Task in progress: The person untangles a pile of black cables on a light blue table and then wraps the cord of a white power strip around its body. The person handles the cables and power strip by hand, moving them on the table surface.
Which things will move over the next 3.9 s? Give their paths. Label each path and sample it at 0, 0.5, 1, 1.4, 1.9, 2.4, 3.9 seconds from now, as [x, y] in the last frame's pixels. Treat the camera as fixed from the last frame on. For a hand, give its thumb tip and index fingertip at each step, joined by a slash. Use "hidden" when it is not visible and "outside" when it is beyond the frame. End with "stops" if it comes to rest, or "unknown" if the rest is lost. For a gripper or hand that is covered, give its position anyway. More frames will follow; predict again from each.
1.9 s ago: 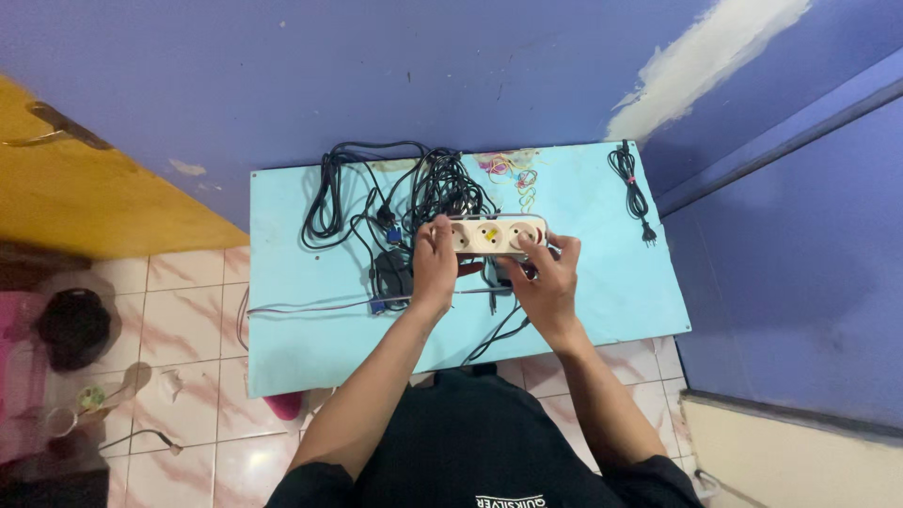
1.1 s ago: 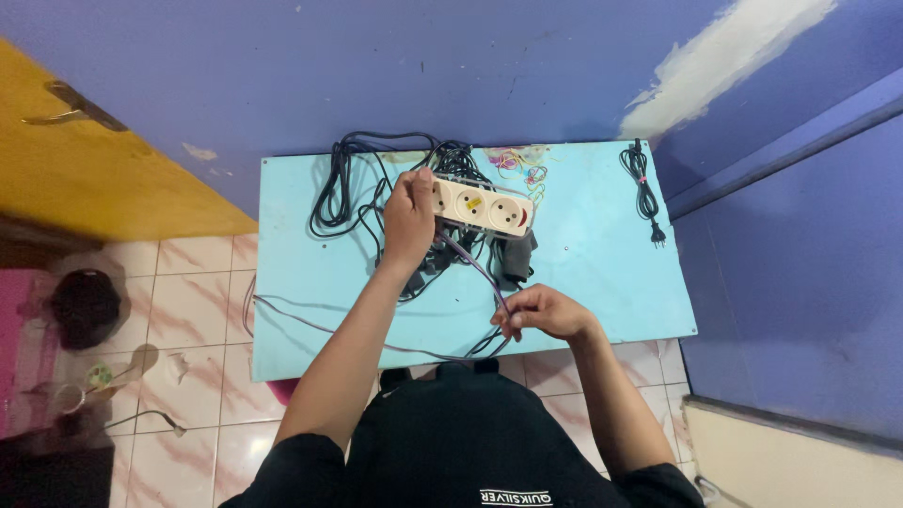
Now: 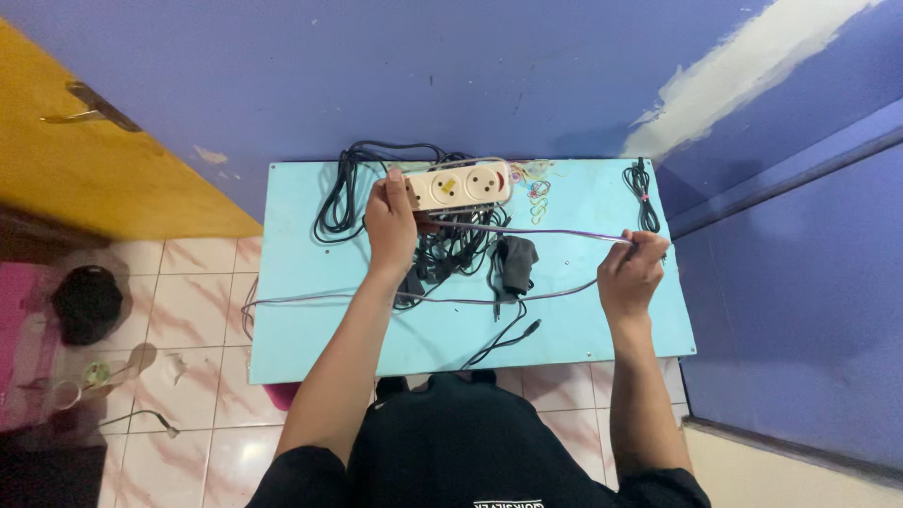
white power strip with cord: [449, 188] [438, 174] [497, 210] [551, 251] [575, 237] [572, 235] [621, 221]
left hand: [391, 173]/[413, 186] [389, 146]/[403, 166] [457, 175]/[457, 191] [556, 204]/[531, 196] [549, 224]/[551, 220] [518, 245]/[522, 247] [544, 238]/[543, 245]
right hand: [628, 231]/[636, 236] [596, 293]/[583, 304] [625, 237]/[626, 235] [599, 252]/[589, 208] [591, 213]/[576, 204] [593, 209]/[594, 198] [655, 209]/[669, 202]

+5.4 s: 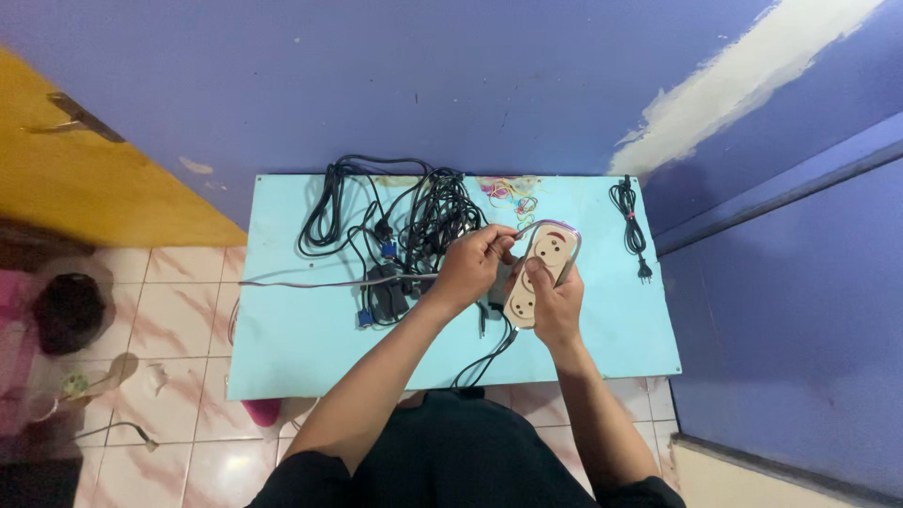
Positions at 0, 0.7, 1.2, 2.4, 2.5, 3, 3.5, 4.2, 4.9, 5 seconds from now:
white power strip with cord: [540, 275] [598, 253] [591, 254] [526, 295] [527, 297] [530, 303] [616, 263] [587, 272] [533, 302] [538, 296]
left hand: [510, 240]/[515, 234] [526, 283]/[528, 279] [511, 277]/[510, 271] [523, 250]/[525, 247] [533, 257]/[538, 239] [569, 254]/[564, 266] [537, 294]/[537, 274] [536, 265]/[544, 251] [532, 254]/[546, 237] [527, 248]/[537, 235]
right hand: [532, 264]/[532, 256] [603, 239]/[598, 230] [602, 245]/[598, 227] [515, 290]/[515, 268] [515, 292]/[518, 268] [523, 286]/[517, 280] [643, 248]/[613, 243] [607, 274]/[626, 250] [516, 295]/[519, 284] [521, 289]/[527, 279]

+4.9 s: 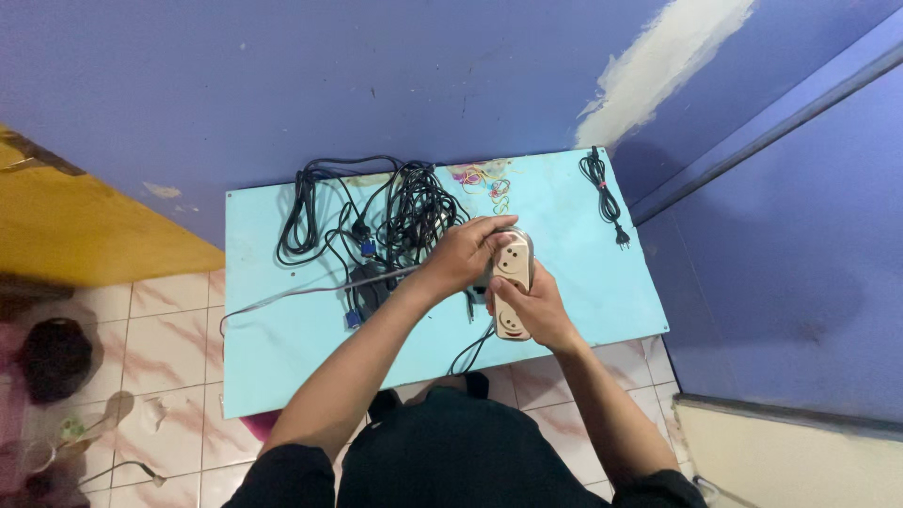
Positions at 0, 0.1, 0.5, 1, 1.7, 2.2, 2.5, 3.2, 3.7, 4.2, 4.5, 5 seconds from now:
white power strip with cord: [512, 285] [517, 279] [529, 265] [527, 266] [567, 248] [588, 226] [604, 213] [554, 251] [490, 261] [483, 271] [496, 263] [519, 243]
left hand: [504, 236]/[516, 218] [498, 232]/[507, 218] [501, 254]/[511, 228] [487, 261]/[484, 264] [455, 279]/[468, 259] [513, 263]/[517, 244] [548, 240]/[542, 211] [524, 225]/[528, 214] [494, 241]/[493, 240] [465, 232]/[475, 219] [467, 248]/[480, 221] [460, 246]/[468, 243]
right hand: [495, 280]/[497, 269] [500, 274]/[504, 263] [517, 259]/[523, 245] [519, 255]/[516, 248] [571, 232]/[560, 227] [594, 210]/[574, 209] [610, 201]/[620, 178] [638, 220]/[552, 224] [482, 286]/[488, 274] [466, 276]/[463, 270] [480, 261]/[478, 250] [516, 233]/[507, 222]

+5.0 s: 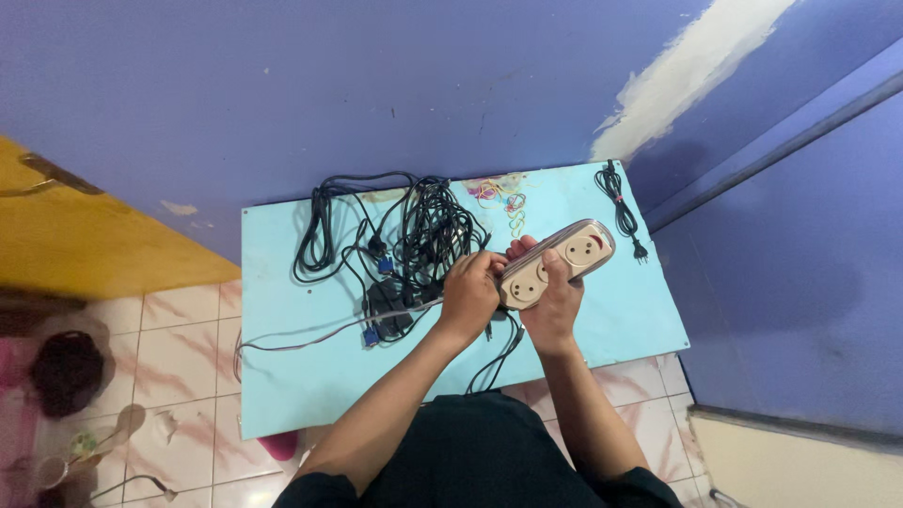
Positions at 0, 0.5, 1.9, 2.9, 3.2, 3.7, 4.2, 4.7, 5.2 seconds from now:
white power strip with cord: [556, 264] [565, 263] [539, 279] [528, 278] [537, 271] [539, 272] [544, 268] [525, 281] [536, 287]
left hand: [494, 266]/[502, 263] [507, 266]/[501, 278] [493, 244]/[494, 255] [495, 252]/[499, 244] [489, 241]/[495, 246] [503, 257]/[499, 252] [498, 287]/[501, 268] [544, 246]/[542, 234] [570, 247]/[558, 244]
right hand: [553, 255]/[542, 242] [559, 253]/[556, 241] [605, 299]/[550, 251] [509, 280]/[510, 269] [518, 266]/[521, 256] [521, 268]/[521, 260] [524, 256]/[520, 253] [504, 283]/[505, 268] [512, 289]/[512, 272]

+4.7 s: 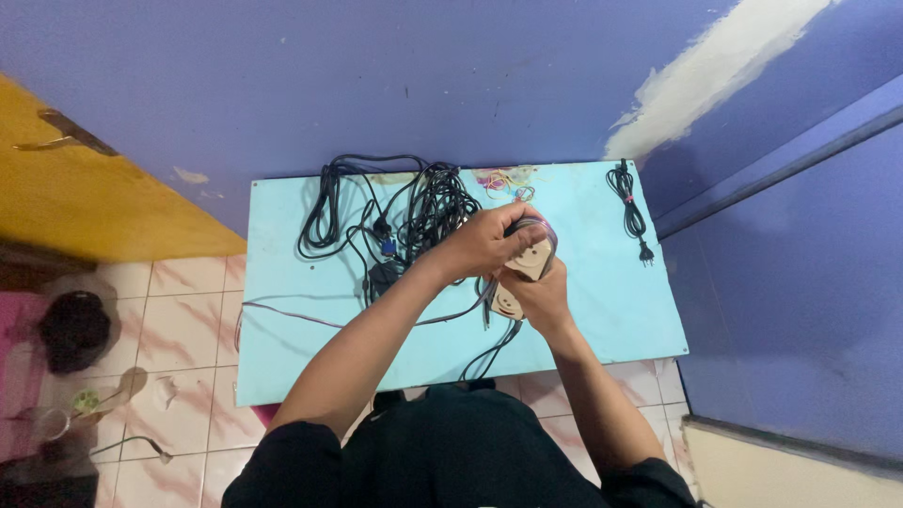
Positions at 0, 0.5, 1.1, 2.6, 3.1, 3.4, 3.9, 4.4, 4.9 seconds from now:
white power strip with cord: [521, 268] [531, 275] [598, 234] [564, 257] [561, 246] [542, 288] [533, 289] [549, 265] [588, 248]
left hand: [541, 233]/[541, 222] [568, 236]/[557, 233] [529, 272]/[529, 255] [495, 258]/[494, 259] [509, 231]/[500, 235] [531, 243]/[520, 236] [512, 244]/[519, 234] [524, 240]/[534, 207] [552, 250]/[561, 219]
right hand: [500, 270]/[502, 254] [507, 276]/[509, 260] [588, 220]/[593, 209] [561, 234]/[569, 227] [585, 248]/[578, 216] [573, 296]/[527, 258] [511, 294]/[514, 282] [531, 257]/[537, 241] [572, 234]/[575, 225]

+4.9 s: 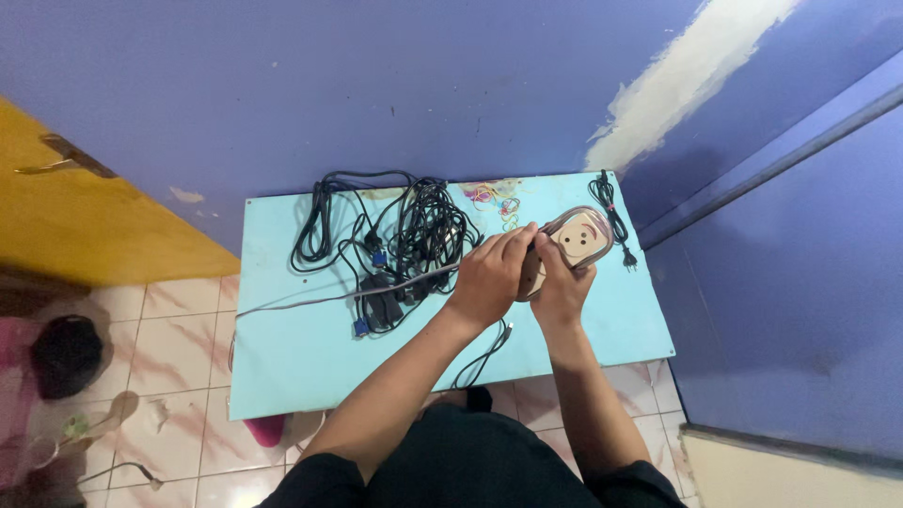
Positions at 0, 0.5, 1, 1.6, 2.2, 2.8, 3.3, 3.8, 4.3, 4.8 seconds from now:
white power strip with cord: [560, 253] [589, 248] [613, 244] [536, 253] [512, 261] [481, 294] [512, 272] [532, 265] [512, 267] [482, 294]
left hand: [524, 256]/[531, 225] [540, 250]/[543, 243] [549, 246]/[557, 248] [496, 228]/[487, 239] [471, 221]/[467, 236] [496, 231]/[474, 244] [480, 232]/[480, 231] [481, 263]/[488, 229] [455, 277]/[457, 271] [422, 288]/[436, 310]
right hand: [544, 239]/[547, 231] [577, 235]/[588, 220] [601, 231]/[611, 215] [633, 226]/[581, 215] [563, 232]/[546, 256] [509, 256]/[461, 286] [552, 262]/[488, 263] [501, 263]/[509, 247] [488, 258]/[495, 244] [455, 285]/[464, 270]

